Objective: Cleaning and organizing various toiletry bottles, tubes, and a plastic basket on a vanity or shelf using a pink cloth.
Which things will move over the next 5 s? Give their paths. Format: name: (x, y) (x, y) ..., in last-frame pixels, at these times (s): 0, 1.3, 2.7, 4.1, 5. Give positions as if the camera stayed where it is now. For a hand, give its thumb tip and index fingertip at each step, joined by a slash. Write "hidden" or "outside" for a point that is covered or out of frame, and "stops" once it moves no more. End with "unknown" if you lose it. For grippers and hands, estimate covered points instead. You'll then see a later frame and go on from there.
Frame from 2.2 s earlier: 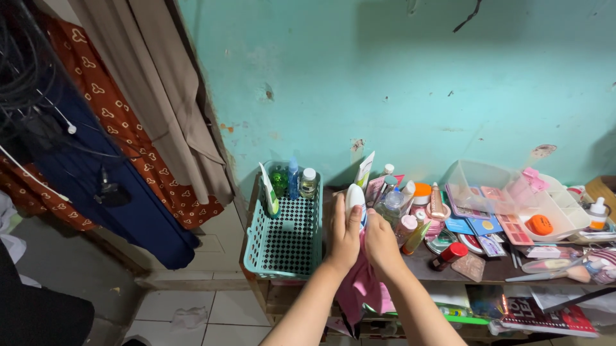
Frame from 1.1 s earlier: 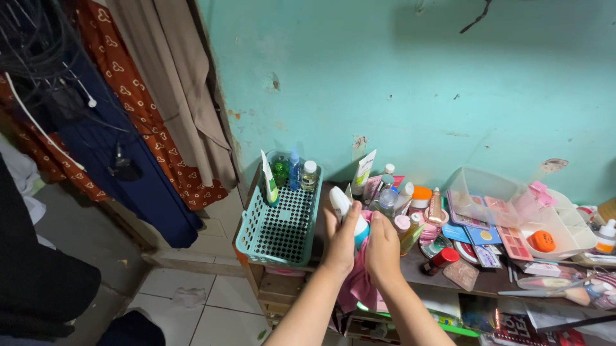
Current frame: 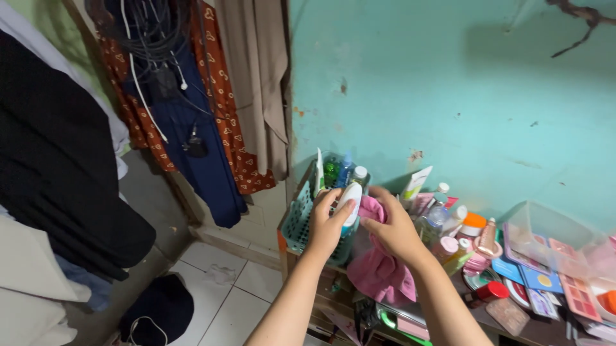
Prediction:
pink cloth: (378, 264) (350, 250) outside outside outside
white and teal roll-on deodorant: (349, 205) (330, 180) (335, 183) stops
dark bottle with red cap: (486, 294) (486, 294) (493, 297) (523, 285) (524, 271)
left hand: (352, 201)/(347, 192) (333, 194)/(330, 179) (519, 310)/(519, 286) (561, 289)/(559, 267) (572, 291)/(562, 258)
right hand: (362, 221)/(369, 188) (330, 181)/(338, 169) (559, 327)/(559, 326) (567, 288)/(546, 300) (575, 288)/(555, 293)

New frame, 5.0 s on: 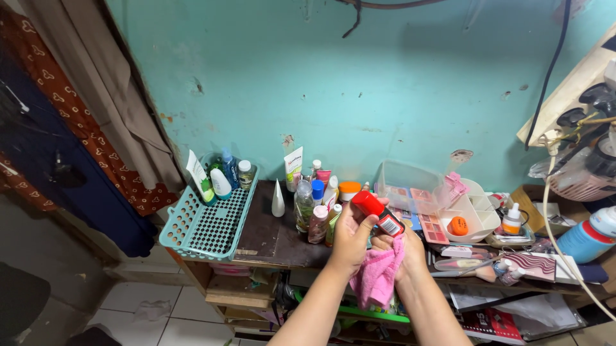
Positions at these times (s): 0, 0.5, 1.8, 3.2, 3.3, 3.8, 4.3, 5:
pink cloth: (378, 275) (373, 288) (374, 292) (252, 237) (252, 239) (251, 240) (241, 239) (360, 267)
dark bottle with red cap: (378, 213) (373, 214) (373, 234) (240, 178) (241, 178) (240, 177) (238, 183) (238, 183)
left hand: (379, 215)/(373, 192) (372, 212)/(366, 188) (368, 238)/(369, 239) (226, 183)/(223, 183) (225, 182)/(223, 183) (226, 181)/(224, 181) (226, 178)/(227, 182) (332, 227)/(329, 214)
right hand: (401, 214)/(385, 223) (395, 216)/(384, 233) (386, 210)/(375, 214) (229, 178)/(234, 175) (230, 179)/(235, 175) (230, 182)/(238, 171) (234, 177)/(239, 183) (366, 225)/(361, 221)

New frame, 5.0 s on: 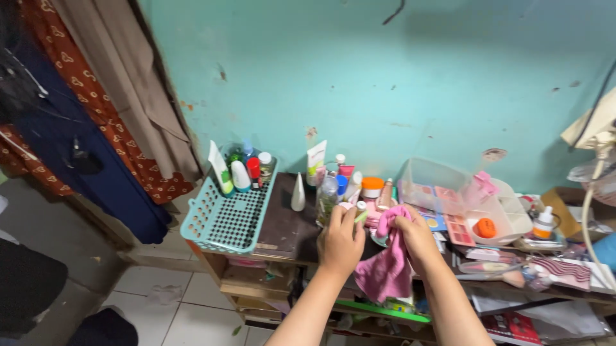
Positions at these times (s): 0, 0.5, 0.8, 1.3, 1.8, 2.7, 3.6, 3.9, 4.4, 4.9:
pink cloth: (386, 264) (398, 259) (391, 250) (393, 249) (391, 251) (376, 205) (376, 261) (385, 277) (404, 257) (411, 204)
light green tube with orange cap: (360, 218) (362, 216) (365, 222) (367, 220) (351, 196) (357, 196) (375, 211) (379, 207) (395, 194) (395, 183)
left hand: (361, 224)/(358, 209) (368, 225)/(365, 218) (371, 229)/(370, 225) (369, 212)/(368, 209) (372, 192)/(359, 185) (347, 166)/(357, 170) (351, 172)/(366, 182) (357, 178)/(374, 183) (407, 193)/(403, 180) (378, 188)/(409, 189)
right hand: (393, 221)/(388, 217) (408, 211)/(400, 205) (408, 212)/(398, 206) (409, 205)/(397, 197) (389, 226)/(379, 226) (361, 204)/(362, 195) (399, 205)/(386, 218) (405, 205)/(401, 218) (425, 207)/(421, 212) (407, 232)/(407, 217)

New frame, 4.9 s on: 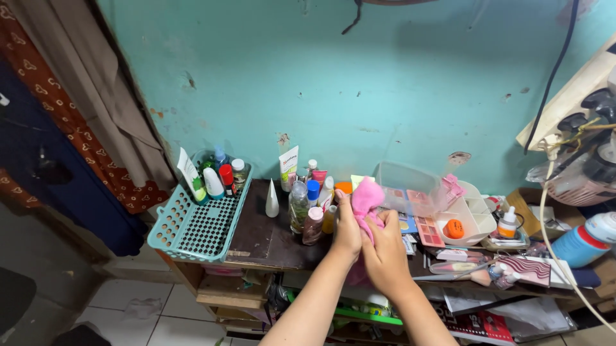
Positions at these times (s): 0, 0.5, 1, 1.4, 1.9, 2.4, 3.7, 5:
pink cloth: (366, 207) (374, 209) (387, 226) (371, 216) (371, 208) (318, 290) (235, 236) (261, 258)
light green tube with orange cap: (359, 187) (362, 207) (365, 228) (361, 197) (361, 213) (338, 211) (242, 174) (236, 186)
left hand: (336, 192)/(367, 193) (373, 215)/(378, 228) (354, 211)/(364, 208) (348, 193)/(354, 180) (349, 203)/(367, 196) (321, 189)/(329, 166) (223, 179)/(221, 166) (264, 212)/(268, 194)
right hand: (362, 234)/(363, 219) (375, 205)/(376, 197) (412, 198)/(398, 189) (353, 244)/(352, 237) (353, 231)/(353, 223) (328, 238)/(327, 230) (217, 180)/(223, 167) (267, 230)/(260, 211)

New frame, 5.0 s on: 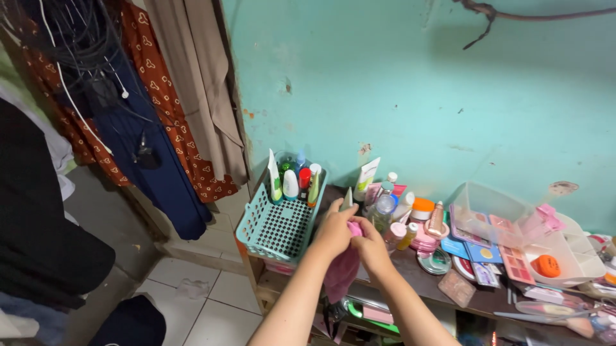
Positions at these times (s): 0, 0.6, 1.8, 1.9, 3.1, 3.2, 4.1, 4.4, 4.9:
pink cloth: (343, 267) (351, 253) (359, 273) (358, 272) (358, 179) (360, 176) (324, 230) (340, 230) (311, 239)
plain white squeeze tube: (346, 201) (343, 201) (363, 187) (360, 186) (342, 175) (344, 177) (335, 196) (331, 202) (326, 181)
left hand: (350, 221)/(356, 204) (340, 210)/(337, 198) (360, 195)/(366, 185) (358, 193)/(361, 183) (336, 183)/(354, 180) (335, 184)/(355, 183) (330, 190)/(344, 196) (325, 184)/(335, 192) (313, 169)/(318, 171)
right hand: (352, 241)/(346, 219) (372, 228)/(364, 221) (373, 195)/(358, 203) (370, 195)/(357, 204) (339, 193)/(343, 178) (344, 185)/(347, 170) (332, 178)/(334, 172) (365, 174)/(357, 178) (329, 200)/(332, 185)

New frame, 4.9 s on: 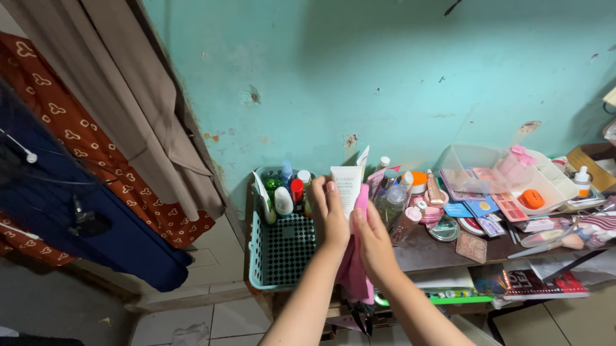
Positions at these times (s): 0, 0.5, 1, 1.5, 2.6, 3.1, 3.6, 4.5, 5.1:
pink cloth: (355, 259) (366, 286) (368, 276) (367, 275) (342, 250) (348, 254) (405, 268) (466, 266) (461, 263)
plain white squeeze tube: (346, 191) (357, 196) (349, 198) (351, 193) (304, 199) (300, 199) (297, 203) stops
left hand: (330, 184)/(332, 183) (357, 193)/(359, 189) (349, 193)/(353, 186) (354, 199)/(355, 190) (298, 202)/(293, 198) (305, 210)/(299, 216) (377, 237)/(379, 240) (431, 233)/(414, 230) (431, 233)/(416, 227)
right hand: (360, 212)/(352, 194) (377, 207)/(362, 221) (373, 209)/(363, 211) (372, 208)/(370, 207) (310, 208)/(310, 202) (320, 220)/(320, 195) (400, 242)/(394, 239) (469, 232)/(468, 223) (466, 223)/(453, 220)

